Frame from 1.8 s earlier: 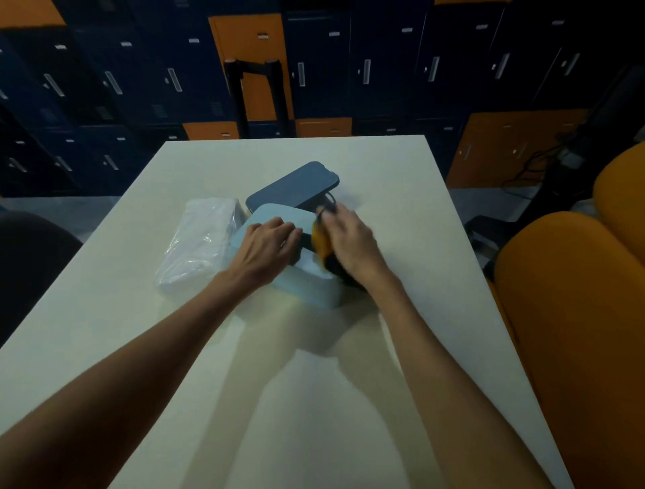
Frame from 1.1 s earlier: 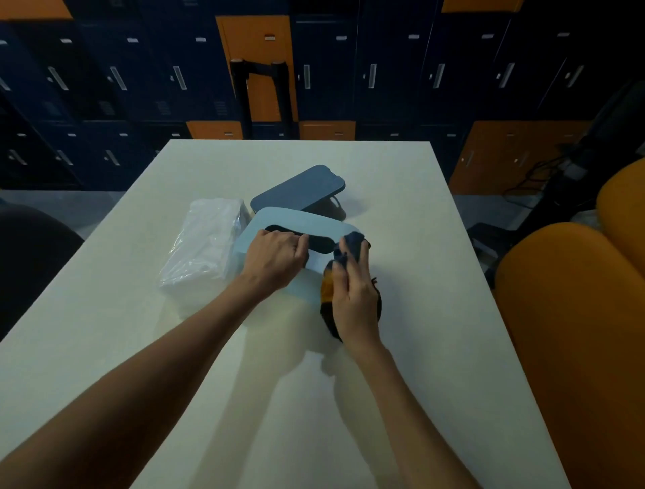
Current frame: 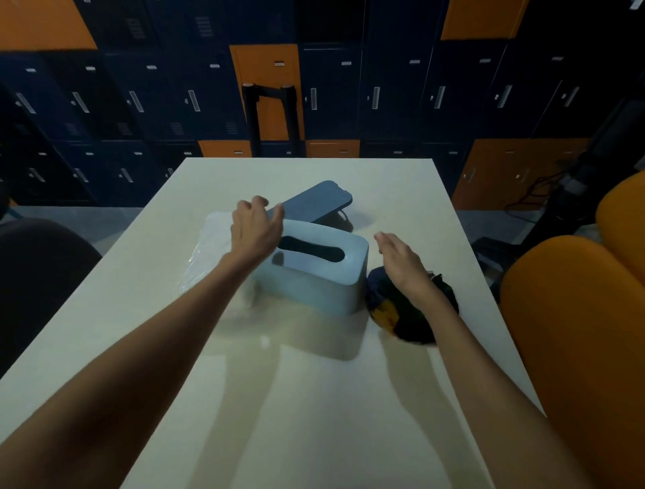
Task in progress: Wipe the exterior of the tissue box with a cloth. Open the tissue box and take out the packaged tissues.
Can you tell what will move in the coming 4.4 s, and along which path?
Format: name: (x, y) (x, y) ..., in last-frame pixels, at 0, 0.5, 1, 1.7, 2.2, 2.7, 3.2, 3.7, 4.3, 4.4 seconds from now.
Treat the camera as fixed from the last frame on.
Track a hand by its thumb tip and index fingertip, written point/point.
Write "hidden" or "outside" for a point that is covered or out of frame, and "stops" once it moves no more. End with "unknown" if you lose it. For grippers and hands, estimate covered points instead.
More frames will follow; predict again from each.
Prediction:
light blue tissue box: (310, 266) (313, 230) (321, 250) (315, 255) stops
clear plastic tissue package: (210, 257) (210, 257) (210, 257) (210, 257) (210, 257) (210, 257) (214, 263) (191, 259) (206, 259) (195, 244)
left hand: (281, 204)/(268, 206) (265, 176)/(262, 199) (290, 248)/(267, 246) (279, 250)/(259, 243) (271, 251)/(259, 238) (217, 209)/(202, 192) (225, 250)/(209, 259) (193, 256)/(186, 263) (185, 217)/(200, 242) (178, 206)/(196, 227)
right hand: (379, 234)/(374, 240) (383, 191)/(372, 207) (361, 251)/(376, 228) (360, 273)/(369, 242) (364, 272)/(368, 242) (379, 217)/(370, 203) (281, 215)/(267, 205) (211, 210)/(227, 201) (195, 213)/(227, 218) (187, 198)/(220, 199)

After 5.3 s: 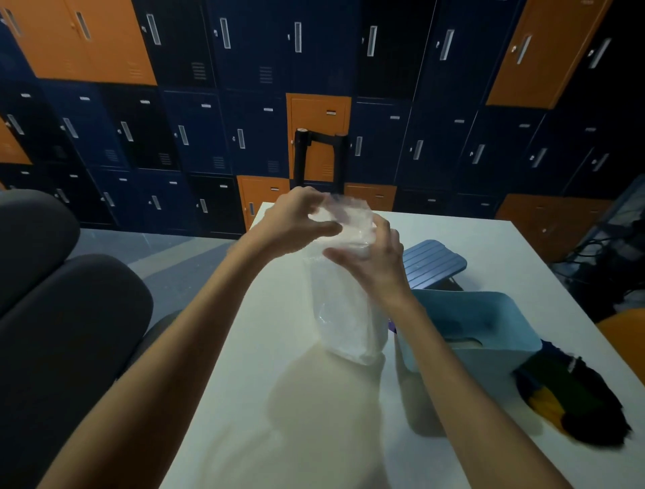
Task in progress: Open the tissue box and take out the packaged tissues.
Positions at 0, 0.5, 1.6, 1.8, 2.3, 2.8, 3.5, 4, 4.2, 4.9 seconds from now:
clear plastic tissue package: (348, 285) (352, 303) (337, 324) (331, 328) (328, 326) (332, 325) (325, 307) (326, 337) stops
left hand: (345, 228)/(347, 214) (322, 292)/(329, 285) (338, 277)/(346, 275) (331, 276)/(334, 277) (306, 341)/(298, 340) (320, 358)/(333, 349) (353, 297)/(298, 277) (330, 334)/(314, 284) (335, 331)/(318, 279) (333, 327)/(321, 274)
right hand: (325, 249)/(367, 212) (342, 283)/(366, 227) (334, 324)/(356, 239) (330, 325)/(347, 243) (328, 319)/(346, 258) (330, 316)/(351, 258) (352, 307)/(348, 261) (387, 303)/(383, 294) (387, 259)/(382, 259) (336, 291)/(337, 286)

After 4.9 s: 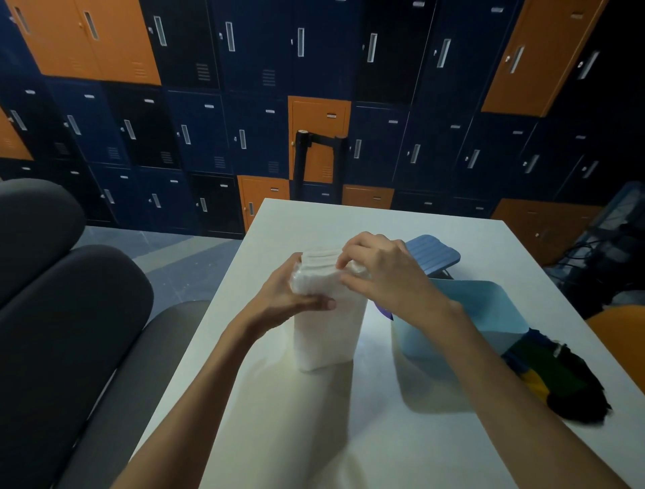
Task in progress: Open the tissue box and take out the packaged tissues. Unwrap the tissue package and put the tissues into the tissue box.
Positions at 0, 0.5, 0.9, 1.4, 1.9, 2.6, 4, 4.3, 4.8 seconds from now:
clear plastic tissue package: (329, 311) (328, 311) (331, 320) (321, 342) (275, 371) stops
stack of white tissues: hidden hidden (338, 292) (352, 271) (393, 249) (311, 291) (279, 308) (349, 334) (418, 401)
left hand: (335, 303)/(324, 257) (338, 299)/(324, 255) (339, 301)/(333, 253) (336, 304)/(340, 268) (295, 343)/(298, 312) (258, 302)/(262, 285) (247, 311)/(253, 308) (313, 326)/(312, 312) (371, 349)/(363, 373)
right hand: (338, 270)/(340, 266) (339, 280)/(344, 276) (344, 264)/(342, 253) (371, 241)/(373, 236) (420, 222)/(420, 214) (345, 303)/(348, 283) (356, 251)/(329, 272) (398, 340)/(394, 319) (471, 422)/(472, 395)

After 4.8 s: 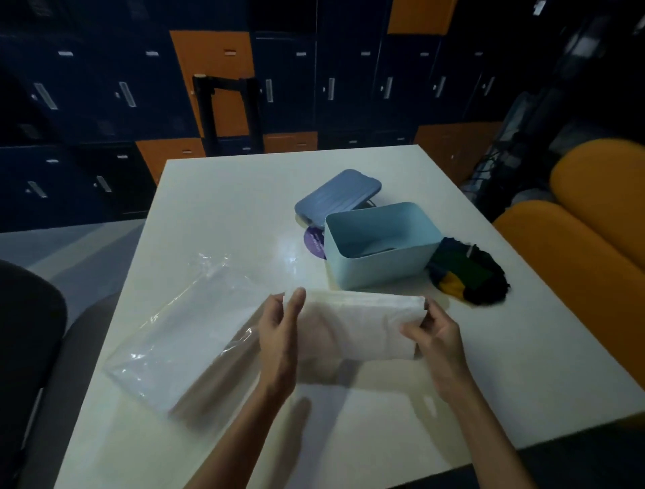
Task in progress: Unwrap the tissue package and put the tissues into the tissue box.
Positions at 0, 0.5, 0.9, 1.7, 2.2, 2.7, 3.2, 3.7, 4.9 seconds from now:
clear plastic tissue package: (192, 340) (192, 340) (192, 340) (192, 340) (192, 340) (192, 340) (192, 340) (204, 334) (193, 329)
stack of white tissues: (355, 325) (359, 310) (362, 307) (386, 230) (379, 247) (374, 247) (383, 243) stops
left hand: (300, 289)/(297, 315) (315, 316)/(308, 293) (305, 317)/(308, 316) (347, 239)/(328, 204) (336, 248)/(334, 226) (356, 248)/(349, 248) (272, 303)/(229, 230) (262, 331)/(236, 254) (242, 327)/(213, 252)
right hand: (402, 329)/(400, 306) (406, 321)/(402, 297) (409, 316)/(411, 311) (423, 212)/(434, 213) (420, 234)/(415, 228) (380, 216)/(382, 219) (287, 238)/(269, 242) (256, 281)/(263, 287) (257, 270)/(283, 273)

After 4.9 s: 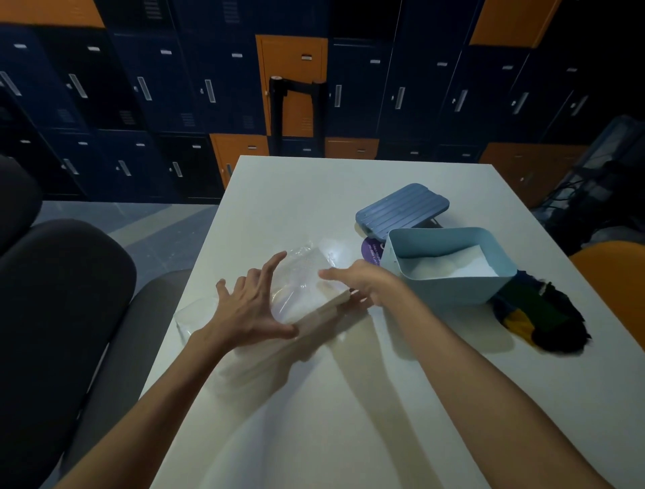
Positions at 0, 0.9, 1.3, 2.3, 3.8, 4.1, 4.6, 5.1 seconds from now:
stack of white tissues: (297, 294) (361, 238) (397, 263) (424, 324) (461, 264) (486, 218) (462, 253) (455, 260)
left hand: (298, 328)/(280, 250) (339, 263)/(297, 192) (401, 244)/(402, 223) (389, 338)/(366, 290) (411, 269)/(400, 259) (432, 215)/(416, 207) (418, 257)/(403, 233) (409, 256)/(408, 238)
right hand: (316, 274)/(339, 281) (391, 210)/(392, 197) (425, 242)/(423, 220) (460, 346)/(463, 305) (518, 273)/(512, 253) (546, 216)/(546, 204) (497, 247)/(508, 249) (498, 252)/(494, 247)

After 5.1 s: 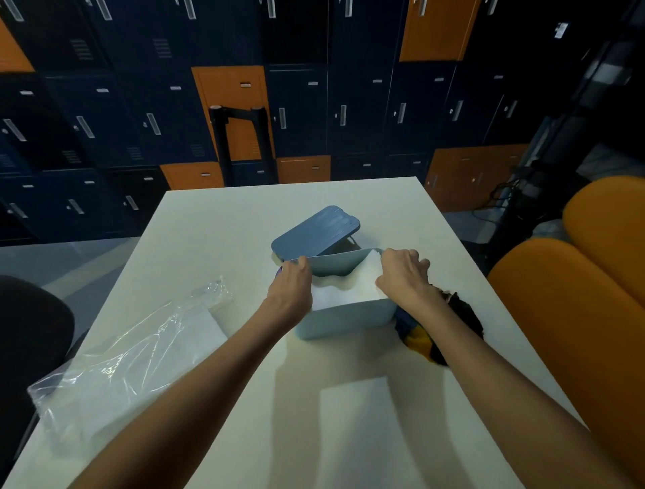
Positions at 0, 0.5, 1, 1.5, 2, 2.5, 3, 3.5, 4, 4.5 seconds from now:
clear plastic tissue package: (131, 371) (131, 371) (131, 371) (131, 371) (137, 374) (127, 372) (126, 375) (123, 384) (118, 394) (64, 414)
stack of white tissues: hidden hidden hidden hidden hidden (188, 341) (193, 335) (200, 321) (218, 289) (244, 297)
left hand: (302, 286)/(303, 267) (295, 283)/(301, 282) (304, 291)/(309, 278) (206, 282)/(200, 262) (193, 388)/(180, 296) (200, 381)/(179, 302) (195, 379)/(174, 302) (195, 380)/(169, 304) (195, 380)/(168, 300) (224, 307)/(211, 309)
right hand: (390, 272)/(387, 267) (384, 276)/(373, 269) (376, 266)/(363, 264) (298, 218)/(286, 216) (223, 319)/(219, 329) (211, 324)/(211, 329) (219, 307)/(216, 309) (216, 298)/(227, 301) (241, 267)/(241, 254) (273, 289)/(280, 271)

